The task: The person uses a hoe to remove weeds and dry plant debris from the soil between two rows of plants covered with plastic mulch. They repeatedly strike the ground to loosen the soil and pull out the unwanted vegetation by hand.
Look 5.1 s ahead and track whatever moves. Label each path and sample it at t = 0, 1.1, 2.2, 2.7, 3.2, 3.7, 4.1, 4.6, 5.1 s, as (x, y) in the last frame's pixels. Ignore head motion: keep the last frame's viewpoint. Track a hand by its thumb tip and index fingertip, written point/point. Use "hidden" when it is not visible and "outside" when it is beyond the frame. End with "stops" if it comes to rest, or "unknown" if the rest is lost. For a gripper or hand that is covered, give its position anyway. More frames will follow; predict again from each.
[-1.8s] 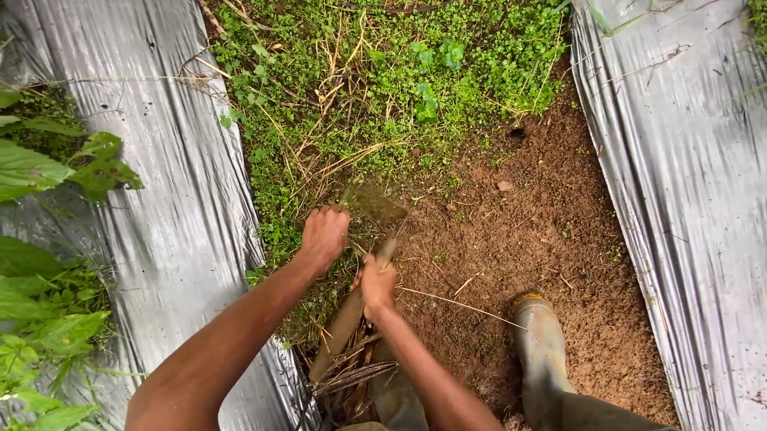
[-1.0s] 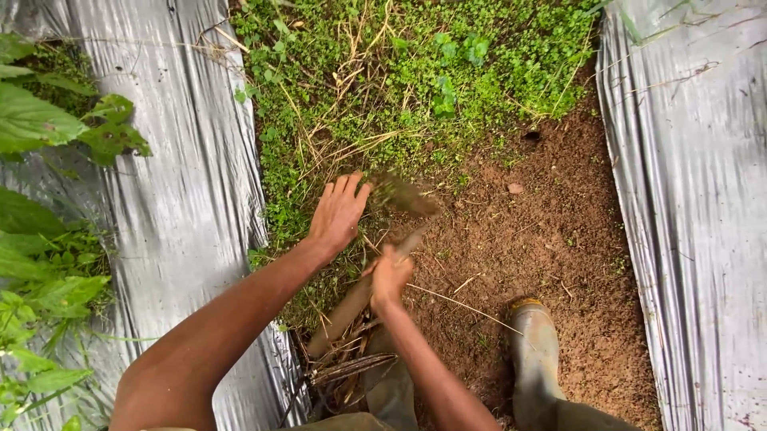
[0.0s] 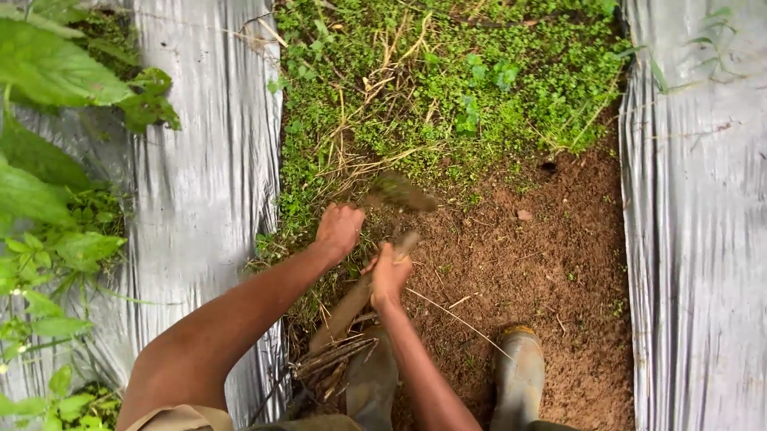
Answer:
short hoe with wooden handle: (388, 261) (399, 285) (399, 289) (404, 280) (393, 279) (411, 273) (456, 225) (411, 251) (410, 259)
clump of uprooted weeds: (318, 257) (310, 275) (312, 277) (298, 277) (307, 273) (302, 275) (302, 275) (304, 277) (308, 281)
left hand: (352, 228)/(357, 220) (326, 282)/(328, 260) (367, 277)/(366, 254) (342, 280)/(335, 263) (341, 287)/(339, 282) (362, 234)/(346, 207) (352, 233)/(336, 206) (350, 254)/(347, 244) (377, 238)/(348, 197)
right hand: (384, 245)/(381, 247) (383, 277)/(385, 281) (392, 268)/(394, 273) (398, 263)/(398, 266) (379, 262)/(379, 263) (390, 261)/(396, 268) (452, 203)/(448, 215) (405, 229)/(400, 244) (397, 243)/(397, 257)

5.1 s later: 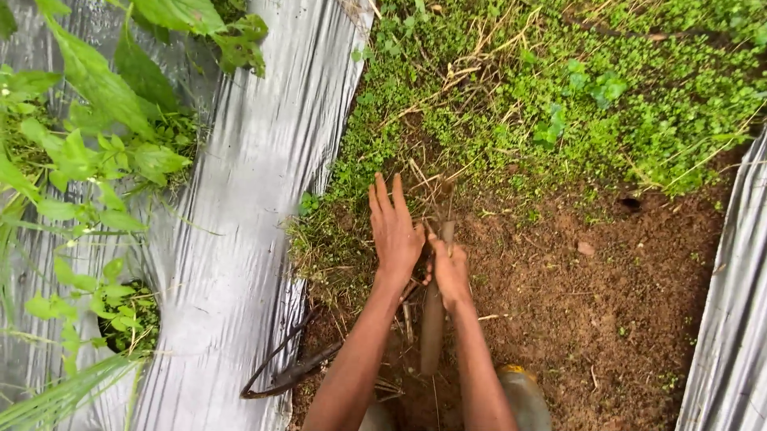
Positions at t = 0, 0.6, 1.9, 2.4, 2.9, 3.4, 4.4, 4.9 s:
short hoe with wooden handle: (443, 257) (434, 264) (514, 269) (461, 270) (448, 266) (437, 271) (441, 289) (495, 289)
left hand: (415, 227)/(396, 176) (386, 241)/(388, 214) (386, 245)/(382, 231) (428, 228)/(413, 169) (436, 254)/(453, 222) (426, 226)/(427, 189) (377, 248)/(379, 213) (383, 260)/(403, 232)
right hand: (434, 238)/(431, 252) (428, 245)/(427, 250) (497, 254)/(493, 259) (451, 255)/(449, 264) (441, 253)/(436, 258) (430, 256)/(424, 265) (442, 275)/(435, 276) (497, 267)/(491, 271)

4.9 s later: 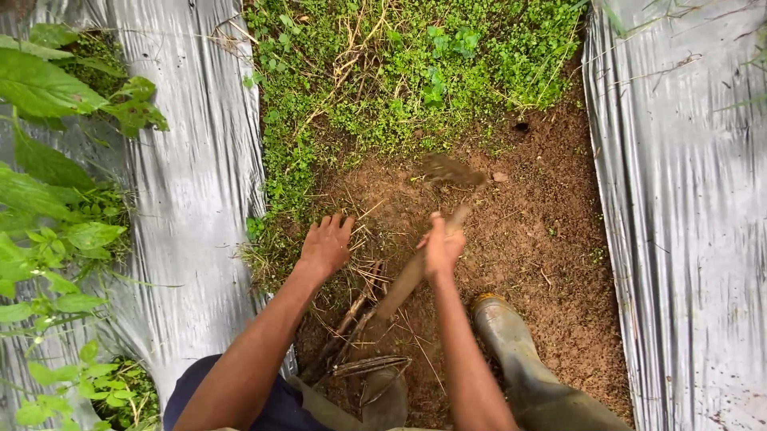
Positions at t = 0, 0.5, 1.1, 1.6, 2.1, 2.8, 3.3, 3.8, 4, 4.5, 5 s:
short hoe with wooden handle: (441, 237) (422, 246) (374, 249) (375, 239) (370, 227) (391, 230) (383, 230) (388, 226) (390, 236) (407, 242) (395, 249)
clump of uprooted weeds: (290, 254) (290, 254) (294, 251) (304, 263) (314, 261) (320, 278) (321, 284) (327, 284) (330, 289) (344, 290) (344, 290)
left hand: (342, 250)/(350, 221) (341, 244)/(351, 223) (342, 252)/(333, 225) (314, 249)/(285, 232) (329, 258)/(313, 248) (335, 244)/(307, 222) (341, 247)/(334, 236) (351, 256)/(342, 246) (357, 266)/(351, 256) (345, 276)/(330, 256) (287, 394)/outside
right hand: (435, 218)/(432, 224) (415, 231)/(413, 236) (365, 236)/(362, 243) (361, 236)/(363, 242) (354, 228)/(356, 234) (377, 229)/(378, 237) (364, 226)/(366, 230) (372, 220)/(374, 229) (374, 235)/(375, 242) (391, 245)/(395, 250) (378, 250)/(380, 252)

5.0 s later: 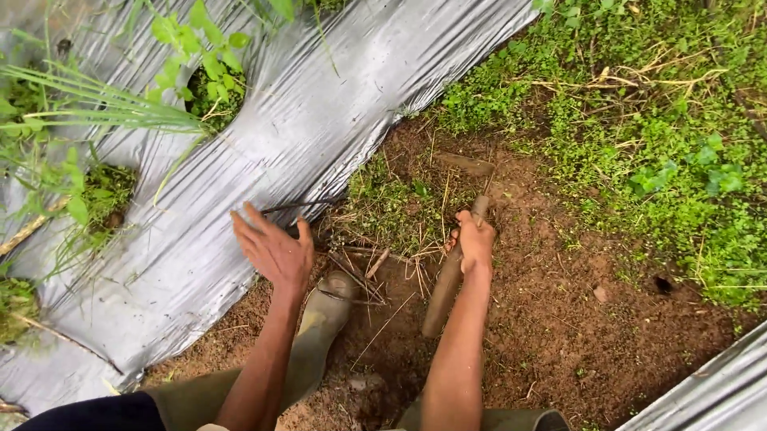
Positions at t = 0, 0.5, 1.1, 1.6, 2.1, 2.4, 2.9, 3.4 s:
short hoe with wooden handle: (470, 232) (475, 239) (467, 245) (458, 261) (442, 261) stops
clump of uprooted weeds: (393, 213) (393, 213) (393, 213) (393, 213) (436, 210) (446, 198) (449, 200) (468, 207)
bundle of dark dry sticks: (321, 233) (320, 234) (410, 132) (389, 151) (398, 143) (429, 136) (440, 135) (472, 145)
left hand: (301, 218)/(246, 203) (366, 220)/(352, 245) (401, 167)/(381, 171) (381, 199)/(368, 177) (435, 205)/(381, 187) (458, 218)/(403, 172) (466, 223)/(413, 175) (455, 231)/(439, 199)
right hand: (459, 217)/(457, 220) (464, 223)/(463, 227) (458, 230)/(455, 232) (462, 238)/(457, 246) (441, 247)/(435, 250) stops

